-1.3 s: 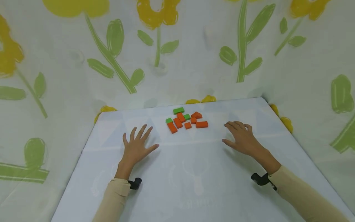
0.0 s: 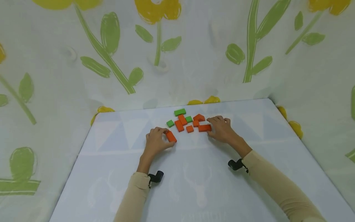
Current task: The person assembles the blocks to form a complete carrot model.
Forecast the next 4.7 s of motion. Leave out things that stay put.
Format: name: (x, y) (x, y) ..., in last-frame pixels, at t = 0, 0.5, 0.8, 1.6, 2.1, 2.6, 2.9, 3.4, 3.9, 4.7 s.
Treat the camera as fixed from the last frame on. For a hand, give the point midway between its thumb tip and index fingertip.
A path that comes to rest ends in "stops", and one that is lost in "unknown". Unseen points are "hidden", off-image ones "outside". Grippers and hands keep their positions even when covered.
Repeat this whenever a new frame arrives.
orange rectangular block: (171, 137) (170, 154) (169, 156) stops
orange rectangular block: (205, 128) (205, 134) (205, 134) (196, 143) (181, 155) (177, 156) stops
left hand: (171, 138) (170, 156) (169, 158) (167, 157) (167, 158) stops
right hand: (206, 126) (205, 133) (205, 133) (195, 144) (180, 156) (175, 157) (174, 158) (179, 142) (186, 119) (181, 120)

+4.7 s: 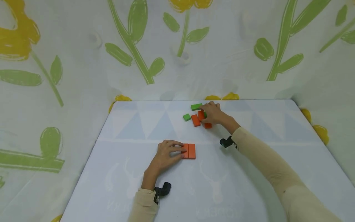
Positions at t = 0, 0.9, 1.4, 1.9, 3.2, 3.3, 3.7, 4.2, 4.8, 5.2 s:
orange rectangular block: (201, 116) (205, 138) (202, 149) (201, 151) stops
orange square block: (208, 126) (208, 126) (208, 126) (208, 126) (208, 125) (208, 125) (208, 127) (205, 136) (196, 152) (191, 158)
right hand: (199, 115) (203, 139) (199, 150) (198, 152) (207, 125) (207, 125) (207, 127) (204, 137) (195, 153) (190, 160)

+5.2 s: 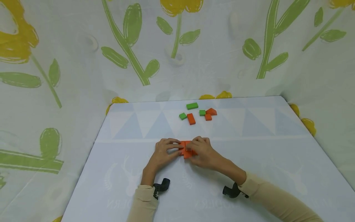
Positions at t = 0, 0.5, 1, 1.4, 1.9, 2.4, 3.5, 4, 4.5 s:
orange square block: (209, 117) (209, 117) (209, 117) (209, 117) (209, 117) (208, 117) (206, 129) (200, 142) (196, 152)
right hand: (186, 155) (185, 158) (185, 157) (194, 142) (208, 123) (208, 117) (205, 130) (198, 143) (194, 154)

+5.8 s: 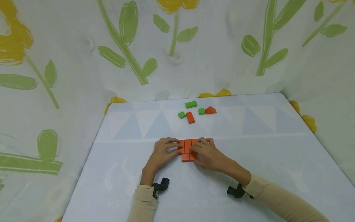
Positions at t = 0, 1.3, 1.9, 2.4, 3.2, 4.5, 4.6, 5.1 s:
orange rectangular block: (190, 117) (190, 117) (190, 117) (190, 117) (193, 116) (195, 143) (194, 147) (190, 160)
right hand: (191, 158) (203, 136) (205, 122) (192, 119) (197, 118) (199, 145) (198, 148) (196, 160)

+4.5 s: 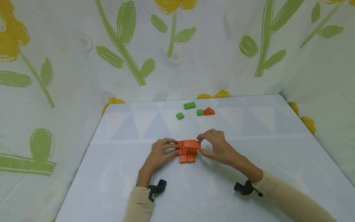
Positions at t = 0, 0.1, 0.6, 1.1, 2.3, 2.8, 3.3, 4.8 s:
orange rectangular block: (192, 144) (191, 148) (188, 161) (187, 166) stops
right hand: (197, 146) (196, 149) (194, 161) (192, 166) (205, 122) (208, 110) (209, 111) (205, 111)

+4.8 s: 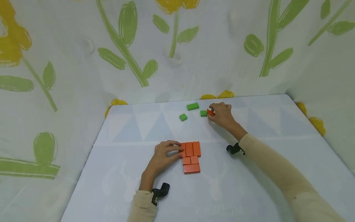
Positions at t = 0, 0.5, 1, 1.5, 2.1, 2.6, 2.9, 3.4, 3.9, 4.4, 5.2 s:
orange triangular block: (211, 112) (213, 119) (205, 137) (197, 161) (191, 173) stops
green rectangular block: (193, 106) (193, 106) (193, 106) (193, 106) (193, 106) (193, 106) (193, 106) (193, 106) (193, 106) (193, 105) (185, 135)
right hand: (208, 112) (211, 118) (203, 137) (194, 161) (187, 175) (189, 175) (194, 156) (202, 113) (196, 104) (196, 105) (190, 134)

